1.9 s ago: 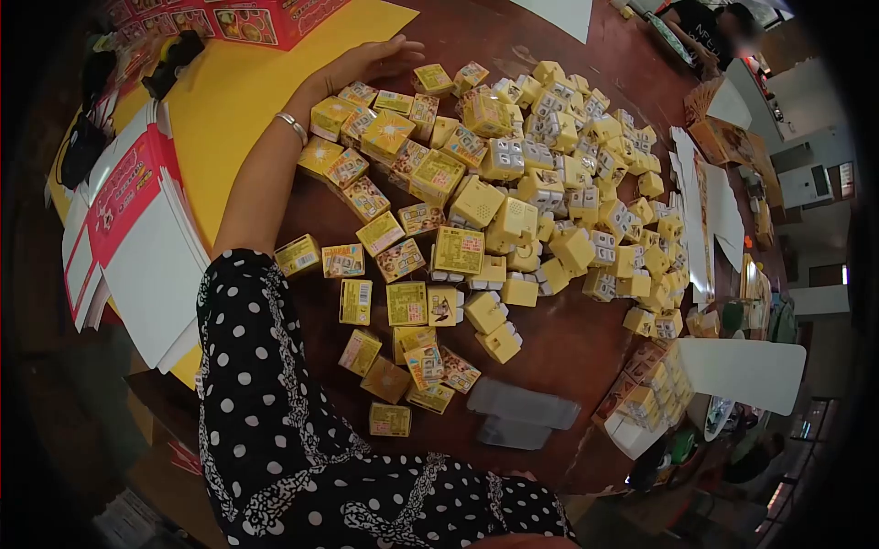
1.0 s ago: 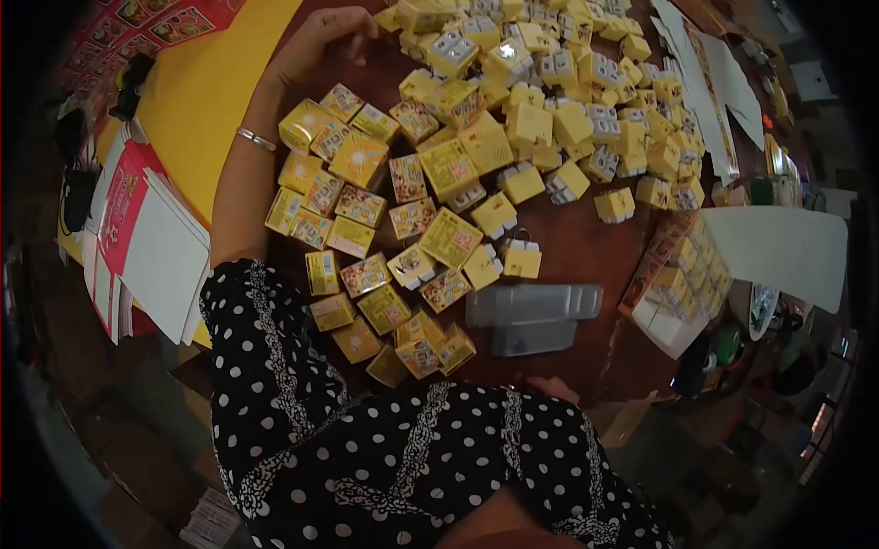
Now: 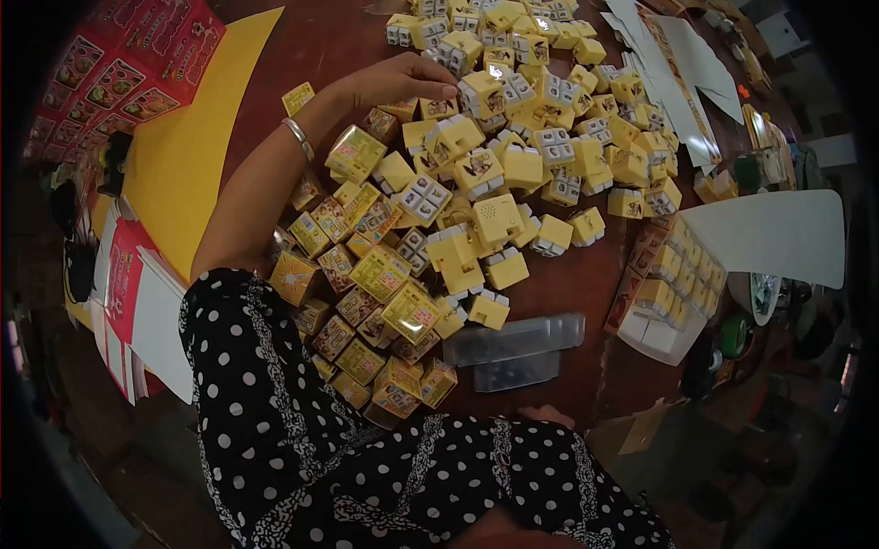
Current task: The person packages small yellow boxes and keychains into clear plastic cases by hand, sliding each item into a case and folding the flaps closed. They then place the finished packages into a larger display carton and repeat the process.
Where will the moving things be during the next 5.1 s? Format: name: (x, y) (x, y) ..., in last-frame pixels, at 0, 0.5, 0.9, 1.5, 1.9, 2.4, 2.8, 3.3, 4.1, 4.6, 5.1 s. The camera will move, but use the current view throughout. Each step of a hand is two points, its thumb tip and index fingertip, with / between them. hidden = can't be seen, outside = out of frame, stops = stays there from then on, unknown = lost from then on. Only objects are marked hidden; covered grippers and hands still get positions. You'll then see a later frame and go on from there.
clear plastic case: (515, 349) (515, 349) (515, 349) (515, 349) (533, 343) (527, 351) (529, 427) (518, 457) (551, 479) (503, 503) (443, 460)
small yellow printed box: (435, 383) (435, 383) (435, 383) (435, 383) (435, 383) (435, 383) (435, 383) (435, 383) (435, 383) (437, 385) (521, 475)
pile of small yellow printed boxes: (360, 274) (356, 301) (334, 327) stops
left hand: (453, 94)/(458, 98) (483, 149)/(495, 140) (341, 323)/(351, 295) (504, 443)/(499, 435) (543, 391)/(536, 375) (536, 388)/(531, 375) (531, 480)/(536, 482) (509, 494)/(513, 490) (528, 541)/(537, 515) (495, 547)/(484, 536) (452, 521)/(423, 501)
right hand: (514, 415)/(511, 396) (517, 421)/(516, 410) (517, 421)/(516, 417) (558, 421)/(564, 414) (579, 424)/(581, 418) (591, 433)/(591, 423) (571, 462)/(567, 447) (536, 512)/(529, 477) (595, 501)/(606, 476) (446, 415)/(433, 410) (522, 513)/(537, 512)

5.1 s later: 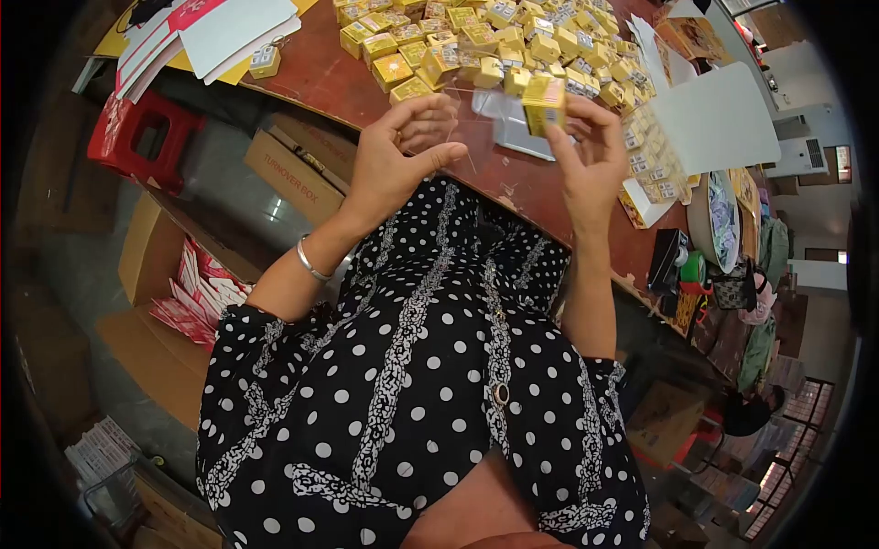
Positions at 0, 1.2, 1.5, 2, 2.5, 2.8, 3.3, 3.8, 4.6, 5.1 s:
clear plastic case: (450, 135) (565, 245) (564, 269) (554, 277) (553, 273) (556, 277) (579, 322) (577, 304) (523, 201) (503, 172)
small yellow printed box: (544, 104) (555, 236) (554, 255) (544, 262) (545, 257) (549, 259) (573, 293) (569, 275) (498, 210) (485, 188)
left hand: (457, 148)/(443, 99) (549, 257)/(560, 219) (553, 265)/(559, 232) (547, 277)/(559, 246) (548, 277)/(567, 231) (555, 278)/(576, 231) (581, 307)/(602, 282) (576, 280)/(588, 263) (518, 224)/(532, 179) (500, 187)/(502, 152)
right hand: (548, 127)/(567, 108) (570, 256)/(581, 223) (569, 267)/(577, 252) (559, 269)/(568, 257) (569, 251)/(569, 247) (580, 246)/(575, 245) (602, 301)/(599, 297) (590, 300)/(600, 276) (561, 171)/(553, 161) (500, 74)/(499, 48)

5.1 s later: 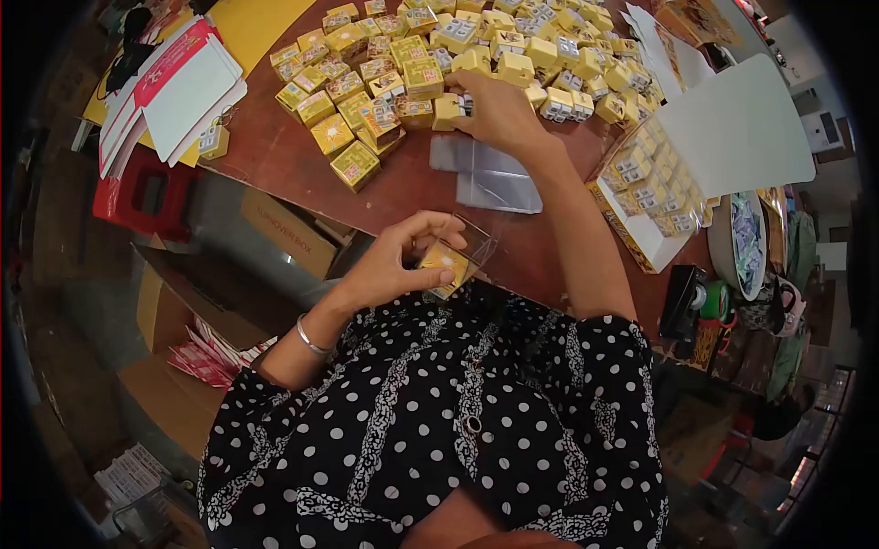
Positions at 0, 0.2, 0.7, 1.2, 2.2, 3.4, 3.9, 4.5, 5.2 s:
clear plastic case: (453, 261) (437, 240) (472, 288) (487, 316) (535, 335) (555, 289) (489, 360) (486, 370) (484, 370)
small yellow printed box: (445, 269) (431, 249) (473, 306) (473, 328) (548, 352) (538, 326) (482, 378) (480, 384) (477, 385)
yellow keyboard keychain: (450, 111) (470, 111) (522, 280) (523, 302) (602, 304) (553, 281) (492, 348) (489, 356) (485, 361)
left hand: (451, 278)/(459, 227) (430, 254)/(442, 202) (438, 291)/(510, 244) (425, 345)/(505, 291) (491, 387)/(568, 309) (548, 318)/(548, 221) (490, 347)/(496, 329) (486, 370)/(487, 349) (471, 361)/(484, 354)
right hand: (459, 116)/(453, 83) (478, 126)/(469, 87) (538, 298)/(531, 251) (563, 303)/(548, 283) (585, 356)/(639, 299) (575, 309)/(621, 244) (502, 354)/(511, 328) (501, 368)/(511, 358) (498, 363)/(508, 357)

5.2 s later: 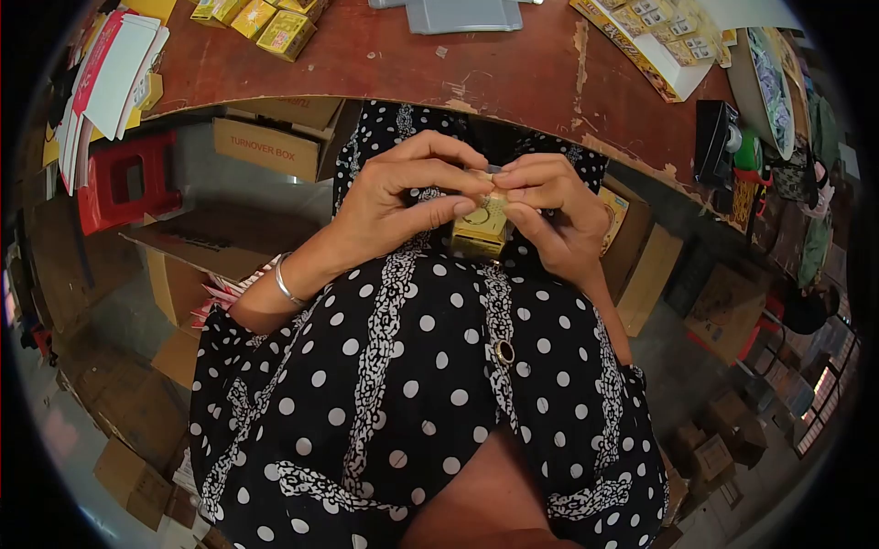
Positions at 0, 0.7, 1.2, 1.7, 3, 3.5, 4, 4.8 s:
clear plastic case: (483, 217) (525, 195) (534, 204) (533, 207) (584, 144) (605, 120) (604, 144) (588, 179)
small yellow printed box: (478, 239) (513, 227) (521, 237) (520, 239) (572, 181) (584, 180) (596, 179) (595, 172)
yellow keyboard keychain: (485, 209) (524, 187) (533, 196) (533, 197) (584, 134) (603, 116) (604, 133) (566, 201)
left hand: (464, 208)/(479, 195) (503, 188)/(520, 161) (514, 196)/(531, 170) (513, 196)/(530, 170) (561, 144)/(580, 110) (584, 152)/(607, 135) (585, 158)/(601, 130) (561, 191)/(583, 134)
right hand: (501, 205)/(512, 195) (739, 175)/(730, 174) (736, 173)/(728, 174) (730, 169)/(722, 172) (752, 203)/(748, 196) (627, 154)/(626, 132) (621, 143)/(652, 124) (623, 201)/(646, 137)

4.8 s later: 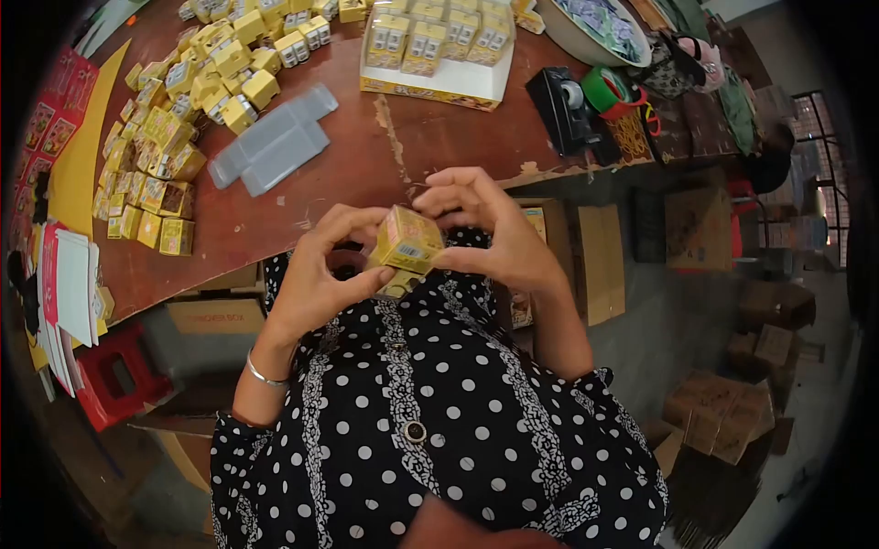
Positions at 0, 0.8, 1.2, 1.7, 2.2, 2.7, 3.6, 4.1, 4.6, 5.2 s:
clear plastic case: (404, 250) (418, 252) (416, 252) (390, 217) (383, 227) (393, 229) (402, 215) (493, 55) (482, 40) (482, 40)
small yellow printed box: (407, 240) (420, 249) (417, 247) (400, 209) (392, 218) (398, 222) (423, 240) (489, 67) hidden hidden
yellow keyboard keychain: (394, 279) hidden hidden (375, 229) (367, 240) (382, 247) (396, 204) (497, 45) hidden hidden
clear plastic case: hidden hidden hidden hidden hidden hidden hidden (264, 141) (278, 137) (290, 176)
left hand: (389, 272)/(386, 214) (402, 288)/(395, 232) (402, 288)/(393, 231) (391, 254)/(369, 206) (390, 259)/(362, 214) (397, 269)/(373, 218) (369, 252)/(398, 247) (320, 208)/(319, 182) (271, 165)/(243, 130) (257, 180)/(250, 169)
right hand: (440, 249)/(438, 178) (613, 119)/(606, 123) (594, 146)/(590, 145) (516, 197)/(505, 184) (418, 233)/(417, 203) (403, 251)/(395, 201) (413, 204)/(396, 173) (464, 66)/(481, 46) (477, 64)/(503, 40) (342, 151)/(339, 109)

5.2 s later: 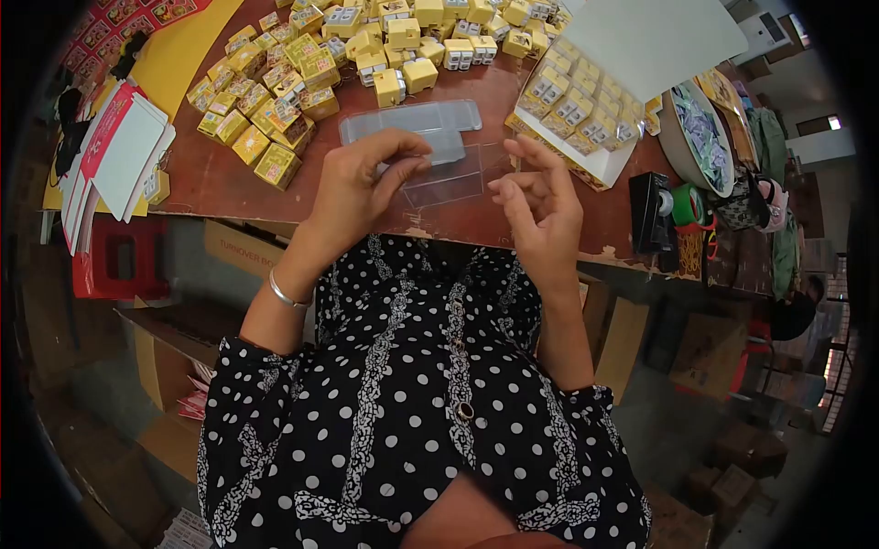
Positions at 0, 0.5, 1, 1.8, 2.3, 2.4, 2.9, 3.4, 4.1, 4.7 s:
clear plastic case: (450, 176) (451, 225) (432, 230) (359, 255) (429, 251) (433, 248) (429, 238) (432, 235) (430, 236) (442, 241)
small yellow printed box: (277, 166) (277, 166) (277, 166) (390, 118) (512, 182) (517, 187) (499, 166) (506, 185) (469, 203) (451, 226)
left hand: (419, 163)/(419, 151) (438, 253)/(441, 182) (393, 242)/(419, 231) (344, 306)/(343, 236) (412, 294)/(411, 240) (417, 288)/(416, 238) (415, 271)/(413, 229) (419, 270)/(412, 225) (437, 266)/(426, 216) (438, 257)/(426, 197)
right hand: (510, 180)/(519, 145) (470, 252)/(456, 201) (520, 135)/(510, 129) (403, 108)/(395, 106) (531, 166)/(513, 168) (531, 166)/(511, 169) (518, 174)/(509, 152) (514, 205)/(530, 169) (486, 224)/(478, 192) (465, 239)/(480, 181)

